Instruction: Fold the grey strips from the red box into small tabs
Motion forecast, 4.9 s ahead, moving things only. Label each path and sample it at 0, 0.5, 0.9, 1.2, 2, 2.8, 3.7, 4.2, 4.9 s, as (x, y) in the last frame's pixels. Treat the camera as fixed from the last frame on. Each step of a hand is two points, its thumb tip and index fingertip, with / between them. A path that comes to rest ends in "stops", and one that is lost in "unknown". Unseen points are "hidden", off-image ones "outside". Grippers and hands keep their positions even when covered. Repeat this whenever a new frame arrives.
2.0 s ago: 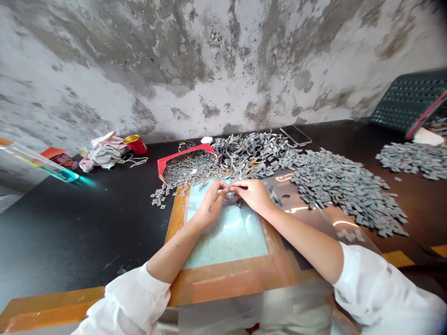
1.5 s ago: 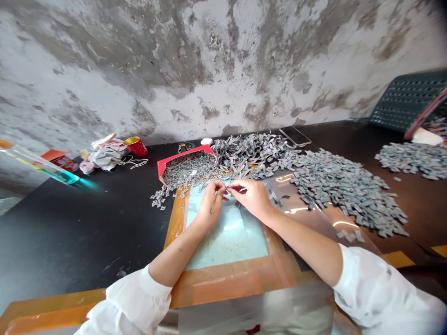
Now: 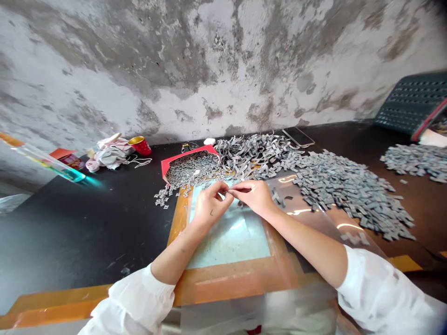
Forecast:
left hand: (230, 194)/(228, 195) (229, 195)/(229, 193) (233, 192)/(231, 186) (231, 191)/(229, 187) (232, 192)/(232, 190) (209, 185)/(209, 183) (210, 185)/(208, 185) (233, 190)/(232, 188) (230, 192)/(229, 188)
right hand: (231, 192)/(229, 190) (231, 190)/(230, 190) (235, 185)/(235, 186) (234, 186)/(235, 186) (235, 191)/(236, 191) (239, 198)/(238, 197) (234, 192)/(228, 190) (236, 183)/(229, 181) (234, 190)/(233, 185)

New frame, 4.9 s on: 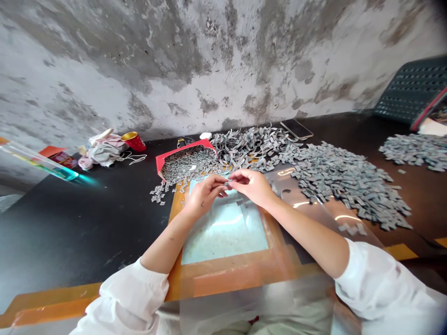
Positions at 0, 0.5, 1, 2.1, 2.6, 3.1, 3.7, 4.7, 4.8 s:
left hand: (226, 186)/(226, 183) (226, 188)/(227, 184) (227, 190)/(229, 184) (221, 183)/(222, 182) (227, 184)/(225, 187) (227, 185)/(221, 178) (226, 185)/(218, 177) (232, 196)/(233, 189) (236, 203)/(238, 194)
right hand: (231, 183)/(229, 179) (232, 187)/(233, 176) (231, 187)/(232, 176) (227, 188)/(227, 183) (227, 187)/(227, 183) (226, 191)/(226, 184) (224, 191)/(226, 186) (234, 182)/(230, 181) (235, 181)/(231, 181)

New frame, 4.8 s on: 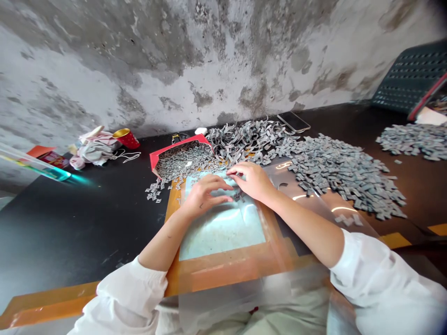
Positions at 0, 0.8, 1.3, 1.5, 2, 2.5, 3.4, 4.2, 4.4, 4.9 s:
small grey strip: (228, 175) (226, 177) (225, 177) (225, 177) (223, 175) (221, 181) (221, 179) stops
left hand: (232, 199)/(234, 190) (223, 181)/(224, 178) (222, 185)/(223, 179) (222, 184)/(221, 178) (223, 183)/(218, 172) (224, 186)/(217, 176) (223, 182)/(217, 176) (222, 181)/(220, 182) stops
right hand: (231, 176)/(227, 177) (228, 178)/(226, 181) (227, 178)/(227, 182) (228, 177)/(227, 179) (226, 179)/(225, 180) (223, 184)/(219, 182) (223, 182)/(219, 178) (223, 181)/(220, 180) (223, 180)/(220, 179) (225, 177)/(223, 177)

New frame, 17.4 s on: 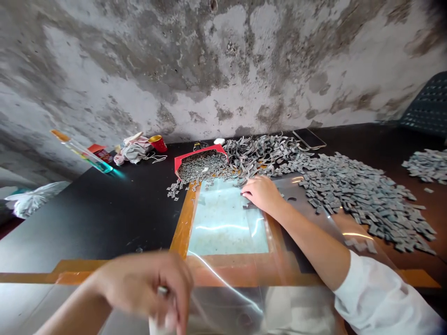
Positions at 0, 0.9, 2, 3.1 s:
small grey strip: hidden (232, 190) (233, 180) (238, 184)
left hand: (181, 281)/(184, 293) (208, 187)/(209, 187) (226, 179)/(224, 177) (237, 187)/(235, 183)
right hand: (244, 194)/(244, 194) (235, 192)/(234, 191) (238, 182)/(234, 179) (238, 185)/(239, 176)

